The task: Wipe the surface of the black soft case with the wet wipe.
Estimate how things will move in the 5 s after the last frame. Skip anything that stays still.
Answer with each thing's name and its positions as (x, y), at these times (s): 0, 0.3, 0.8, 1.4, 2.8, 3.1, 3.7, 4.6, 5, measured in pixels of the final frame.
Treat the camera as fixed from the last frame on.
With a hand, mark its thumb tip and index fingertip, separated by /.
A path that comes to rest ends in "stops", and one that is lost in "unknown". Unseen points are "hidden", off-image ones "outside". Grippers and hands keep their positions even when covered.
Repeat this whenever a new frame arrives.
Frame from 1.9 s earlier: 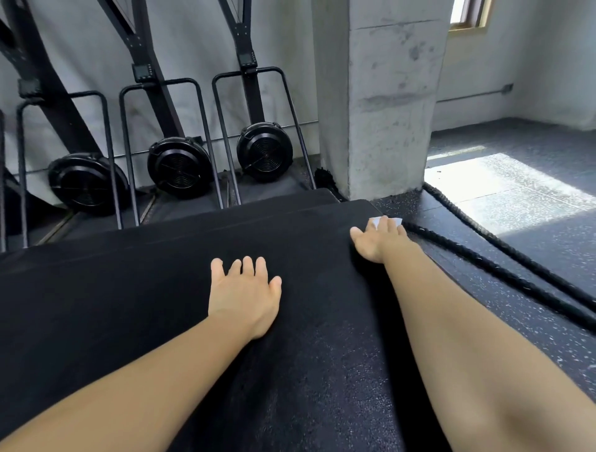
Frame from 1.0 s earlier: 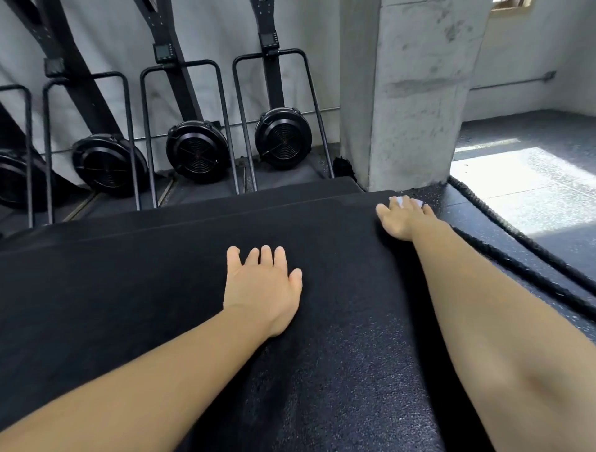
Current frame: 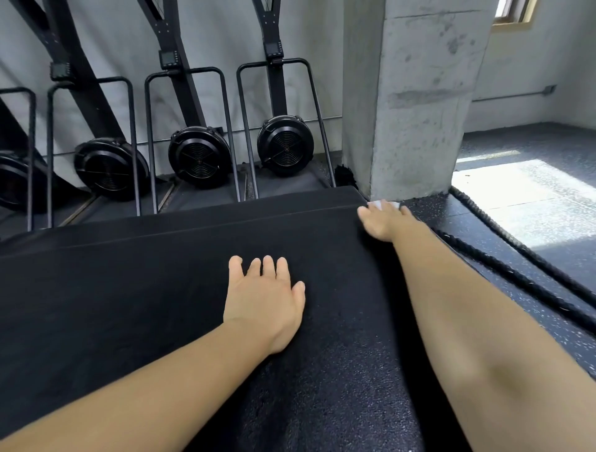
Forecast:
white wet wipe: (384, 205) (383, 209) (341, 206) (346, 213) (422, 232) (400, 210) (460, 263) (521, 316) outside
left hand: (297, 278)/(278, 253) (297, 279)/(279, 252) (298, 278)/(279, 251) (297, 279)/(278, 253) (298, 278)/(279, 256) (297, 278)/(278, 255) (296, 277)/(274, 275) (464, 431)/(399, 421) outside
right hand: (366, 209)/(370, 216) (358, 214)/(369, 218) (328, 214)/(330, 216) (321, 223)/(334, 226) (378, 236)/(406, 227) (373, 215)/(388, 213) (432, 273)/(440, 281) (488, 330)/(491, 300) outside

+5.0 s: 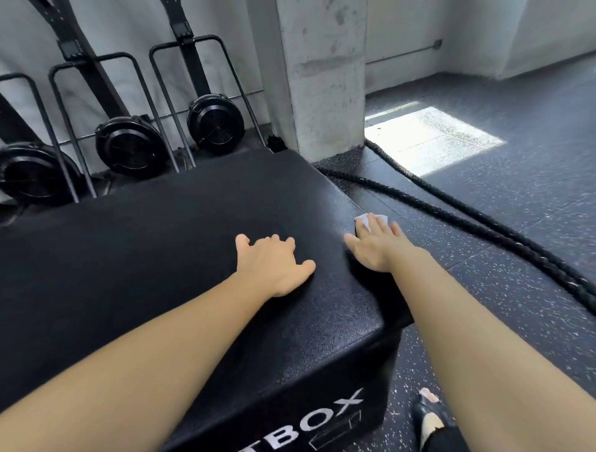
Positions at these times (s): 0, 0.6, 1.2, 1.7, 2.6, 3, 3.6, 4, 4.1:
white wet wipe: (371, 221) (382, 232) (420, 276) (301, 325) (317, 341) (317, 349) (339, 348) (237, 406) (207, 426)
left hand: (308, 255)/(285, 260) (321, 269)/(298, 258) (306, 296)/(298, 287) (245, 316)/(255, 324) (218, 329)/(235, 332) (215, 330)/(234, 338) (184, 332)/(212, 323) (102, 368)/(125, 342) (87, 373)/(112, 346)
right hand: (349, 234)/(360, 216) (358, 246)/(369, 225) (386, 294)/(402, 263) (263, 363)/(286, 309) (295, 364)/(310, 301) (320, 353)/(315, 335) (353, 344)/(346, 341) (248, 403)/(245, 389) (219, 420)/(215, 405)

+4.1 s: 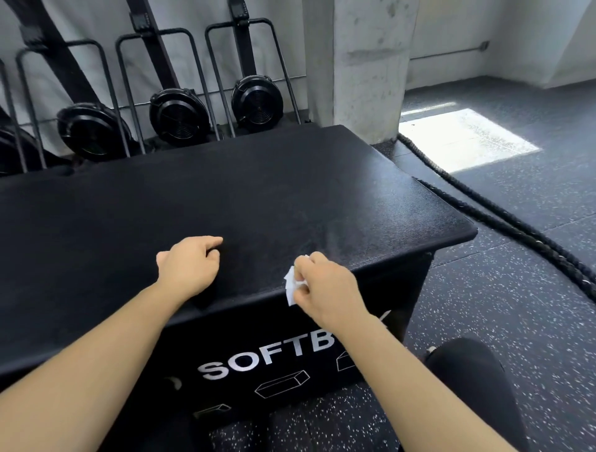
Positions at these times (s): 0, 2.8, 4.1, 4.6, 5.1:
white wet wipe: (293, 285) outside outside outside outside
left hand: (209, 247)/(220, 236) outside outside outside outside
right hand: (303, 282)/(299, 274) outside outside outside outside

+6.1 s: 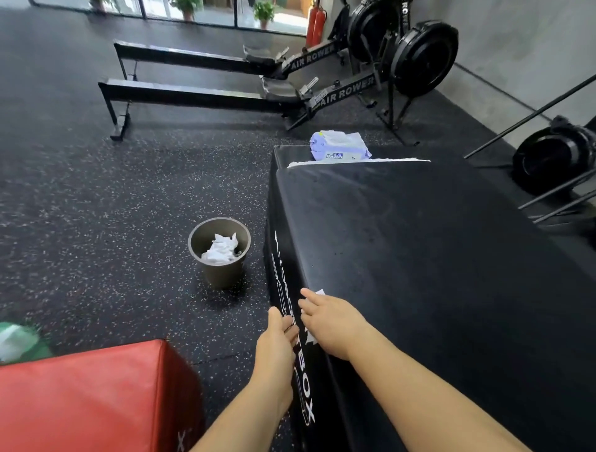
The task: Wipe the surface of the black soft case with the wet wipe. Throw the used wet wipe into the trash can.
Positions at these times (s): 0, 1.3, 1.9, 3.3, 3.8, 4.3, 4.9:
white wet wipe: (315, 309) (295, 244) (284, 210) (279, 177) (281, 143) (290, 141) (290, 157)
left hand: (274, 308)/(292, 316) (266, 246)/(284, 257) (259, 191)/(278, 203) (269, 161)/(276, 167) (283, 140)/(286, 139) (287, 137)/(292, 140) (289, 148)/(288, 146)
right hand: (307, 321)/(298, 304) (295, 249)/(279, 239) (281, 210)/(274, 210) (289, 180)/(280, 164) (289, 152)/(284, 136) (299, 143)/(299, 145) (295, 158)/(304, 156)

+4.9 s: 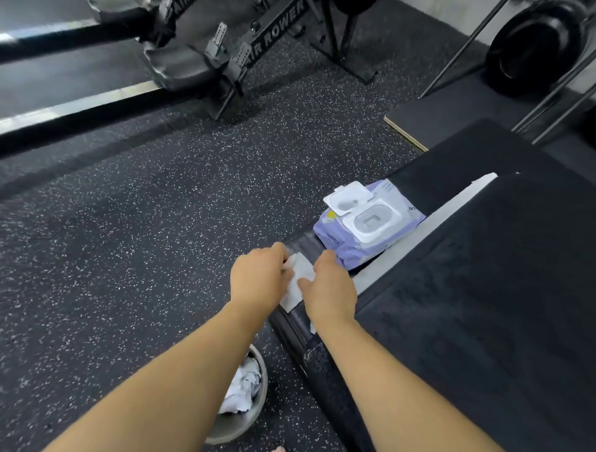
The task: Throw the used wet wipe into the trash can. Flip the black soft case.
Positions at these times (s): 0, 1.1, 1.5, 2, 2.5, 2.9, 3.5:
white wet wipe: (296, 281) (307, 289) (307, 289) hidden hidden hidden hidden
black soft padded case (mat): (484, 317) (484, 317) (484, 317) (484, 317) (484, 317) outside outside
left hand: (287, 262)/(281, 255) (562, 409)/(554, 388) outside outside outside outside unknown
right hand: (304, 274)/(318, 263) outside outside outside outside unknown

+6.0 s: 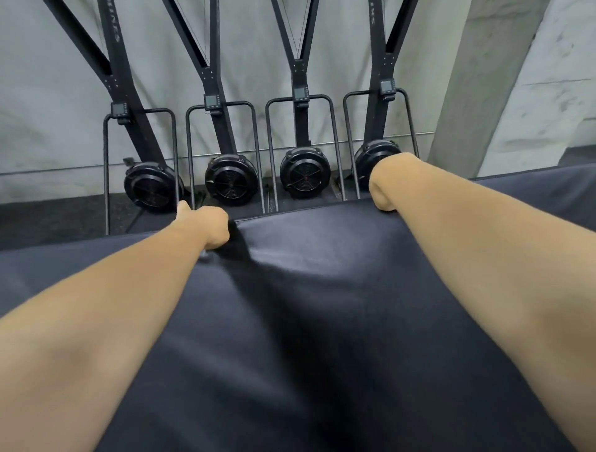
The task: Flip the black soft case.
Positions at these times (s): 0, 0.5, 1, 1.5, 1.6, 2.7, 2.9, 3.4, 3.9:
black soft padded case (mat): hidden (296, 304) (290, 325) (291, 345) (292, 349) (249, 408) (242, 426) outside outside

